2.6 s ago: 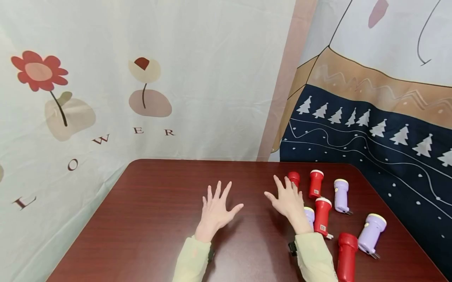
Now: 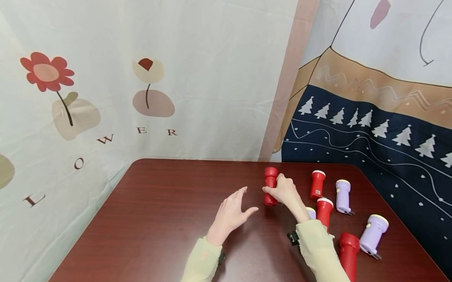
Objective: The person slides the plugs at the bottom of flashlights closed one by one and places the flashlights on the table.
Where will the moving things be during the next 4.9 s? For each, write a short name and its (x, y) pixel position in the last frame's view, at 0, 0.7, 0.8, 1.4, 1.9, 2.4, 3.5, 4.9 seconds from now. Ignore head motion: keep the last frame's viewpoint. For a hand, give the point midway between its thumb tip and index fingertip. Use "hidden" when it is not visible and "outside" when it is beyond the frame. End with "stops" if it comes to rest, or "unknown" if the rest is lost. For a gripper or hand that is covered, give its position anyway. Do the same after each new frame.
all-red flashlight: (270, 187) (261, 191) (260, 192) (259, 192) stops
left hand: (246, 198) (257, 202) (257, 202) (256, 202) (256, 203) (254, 204) stops
right hand: (265, 186) (255, 191) (255, 192) (253, 192) stops

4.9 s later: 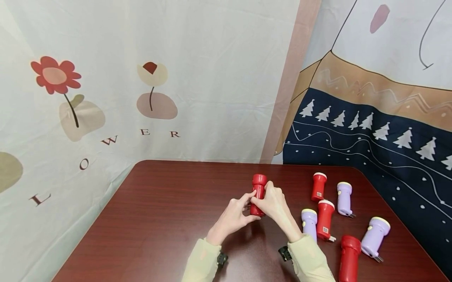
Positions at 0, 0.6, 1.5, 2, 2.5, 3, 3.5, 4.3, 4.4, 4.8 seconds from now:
all-red flashlight: (258, 195) (258, 196) (255, 196) (244, 190) (213, 193) (193, 203) (189, 204) stops
left hand: (253, 206) (252, 207) (248, 205) (194, 184) (161, 184) (162, 186) (163, 187) (179, 194) (182, 196) (183, 201)
right hand: (252, 196) (252, 196) (250, 195) (237, 190) (205, 194) (185, 201) (180, 202) (209, 187) (221, 183) (270, 184)

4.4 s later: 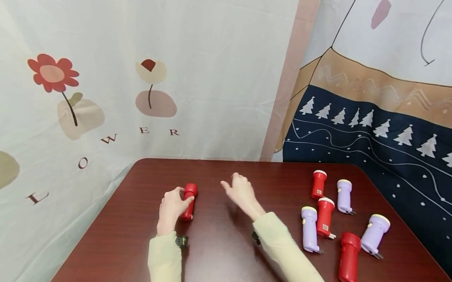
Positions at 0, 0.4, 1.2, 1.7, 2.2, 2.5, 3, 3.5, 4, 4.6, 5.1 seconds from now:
lavender flashlight: (310, 229) (310, 229) (310, 229) (308, 229) (307, 228) (305, 227) (301, 216) (292, 208) (284, 201) (276, 199) (276, 198)
left hand: (181, 195) (182, 200) (181, 200) (181, 201) (181, 201) (181, 201) (182, 201) (183, 194) (208, 188) (241, 197) (259, 208)
right hand: (221, 181) (270, 182) (304, 216) (301, 220) (301, 223) (300, 222) (296, 214) (286, 207) (277, 199) (270, 196) (269, 195)

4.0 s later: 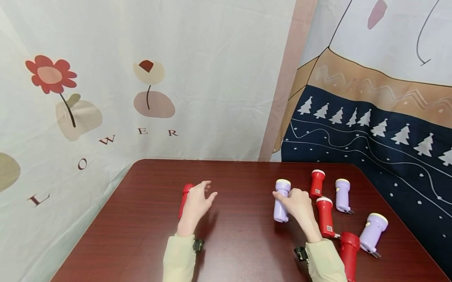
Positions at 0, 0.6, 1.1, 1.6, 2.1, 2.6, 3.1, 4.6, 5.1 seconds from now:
lavender flashlight: (282, 201) (274, 198) (273, 198) (271, 196) (270, 196) stops
left hand: (207, 188) (239, 197) (257, 208) (264, 210) (265, 209) (265, 210) (263, 210) stops
right hand: (275, 198) (268, 196) (268, 195) (266, 194) (266, 194) stops

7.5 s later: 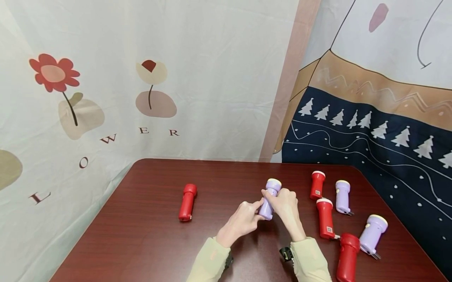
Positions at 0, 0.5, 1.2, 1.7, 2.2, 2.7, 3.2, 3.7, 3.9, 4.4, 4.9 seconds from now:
lavender flashlight: (270, 199) (270, 199) (265, 200) (227, 196) (204, 201) stops
left hand: (260, 209) (251, 205) (182, 199) stops
right hand: (264, 196) (264, 197) (258, 198) (218, 193) (196, 197) (191, 199) (194, 199) (231, 183) (257, 174) (306, 173) (310, 185)

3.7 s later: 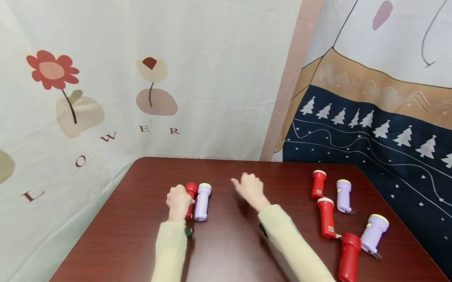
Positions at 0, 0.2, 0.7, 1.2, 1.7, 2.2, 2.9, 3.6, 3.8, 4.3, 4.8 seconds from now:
red flashlight with white rim: (319, 184) (319, 184) (319, 184) (317, 185) (317, 184) (310, 178) (286, 184) (277, 191) (275, 191) (271, 192) (269, 192)
left hand: (181, 198) (182, 198) (182, 198) (181, 198) (181, 198) (181, 198) (181, 199) (184, 197) (192, 192) (243, 197) (260, 207)
right hand: (232, 182) (258, 173) (308, 172) (311, 184) (311, 184) (303, 178) (281, 184) (271, 191) (269, 191) (265, 192) (263, 193)

